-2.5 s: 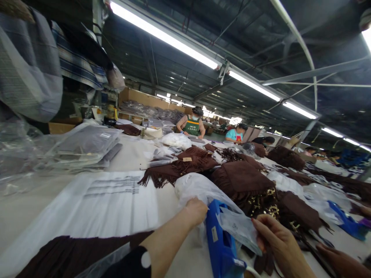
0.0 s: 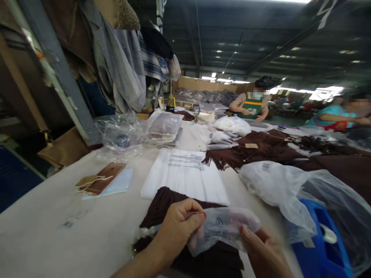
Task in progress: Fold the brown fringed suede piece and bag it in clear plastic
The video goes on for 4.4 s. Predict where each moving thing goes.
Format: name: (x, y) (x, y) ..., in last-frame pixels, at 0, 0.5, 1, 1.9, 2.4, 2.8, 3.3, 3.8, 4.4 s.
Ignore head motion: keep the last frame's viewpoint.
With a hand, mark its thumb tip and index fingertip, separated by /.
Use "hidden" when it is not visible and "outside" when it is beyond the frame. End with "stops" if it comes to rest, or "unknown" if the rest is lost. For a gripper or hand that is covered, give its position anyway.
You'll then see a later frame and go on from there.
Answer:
brown fringed suede pouch: (185, 236) (185, 236) (188, 234) (188, 236) (194, 236) (192, 238) (196, 240) (197, 236) (198, 234)
small clear plastic sleeve: (223, 229) (199, 219) (214, 209) (197, 220) (190, 219) (185, 216) (187, 219) (191, 216) (191, 216)
left hand: (208, 213)/(201, 220) (173, 196)/(174, 204) (173, 237)/(171, 245) (181, 218)/(172, 223) (180, 223)/(175, 215) (146, 218)/(150, 203) outside outside outside
right hand: (238, 226)/(227, 216) (219, 212)/(219, 214) (233, 198)/(230, 203) (208, 217)/(206, 216) (187, 227)/(191, 207) (188, 228)/(191, 207) (166, 263)/(169, 232) (171, 266)/(162, 245) (172, 259)/(164, 245)

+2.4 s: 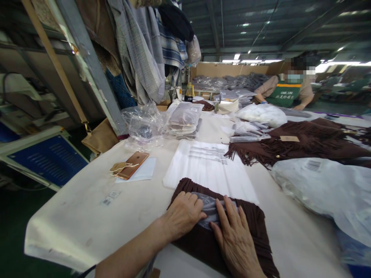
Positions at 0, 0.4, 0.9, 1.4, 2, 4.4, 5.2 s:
brown fringed suede pouch: (219, 230) (218, 233) (221, 236) (221, 231) (222, 229) (210, 209) (210, 209)
left hand: (204, 215)/(198, 207) (172, 206)/(175, 193) outside outside (150, 271)/(150, 268) (195, 166)/(194, 167) (200, 186)/(201, 171)
right hand: (213, 221)/(216, 201) (213, 221)/(216, 201) (194, 253)/(196, 224) (197, 255)/(187, 233) (198, 250)/(189, 234) (306, 213)/(306, 225) (219, 177)/(223, 180)

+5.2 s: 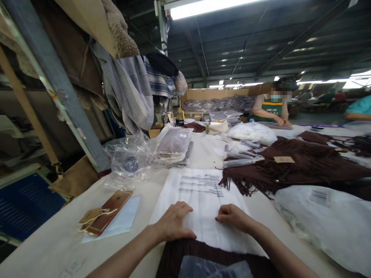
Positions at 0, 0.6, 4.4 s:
brown fringed suede pouch: (212, 264) (212, 264) outside
large translucent printed plastic bag: (200, 208) (203, 207) (217, 250)
left hand: (192, 237)/(192, 212) (175, 208)/(180, 212) outside
right hand: (215, 218)/(220, 221) (248, 226)/(236, 226) unknown

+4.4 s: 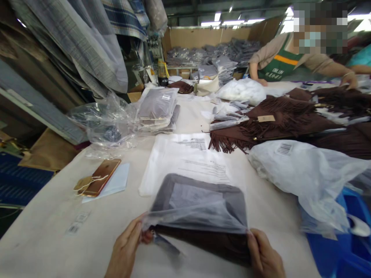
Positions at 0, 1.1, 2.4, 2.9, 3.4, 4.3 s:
brown fringed suede pouch: (200, 218) (192, 210) (193, 211) (203, 203) (196, 197) (196, 191)
large translucent printed plastic bag: (198, 193) (194, 189) (197, 195) (204, 190) (194, 185) (197, 187)
left hand: (138, 228)/(143, 219) (250, 270)/(247, 259) (229, 258)/(234, 251) (211, 235)/(212, 240) (152, 211)/(153, 202) (149, 201)/(155, 200)

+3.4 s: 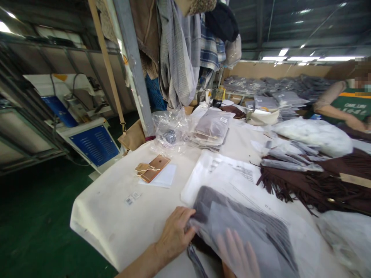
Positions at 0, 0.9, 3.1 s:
brown fringed suede pouch: (243, 236) (239, 227) (239, 188)
large translucent printed plastic bag: (246, 220) (246, 223) (239, 203)
left hand: (196, 222)/(197, 214) (196, 211)/(200, 213) (206, 252)/(210, 257)
right hand: (228, 251)/(216, 233) (241, 238)/(232, 222) (223, 205)/(223, 200)

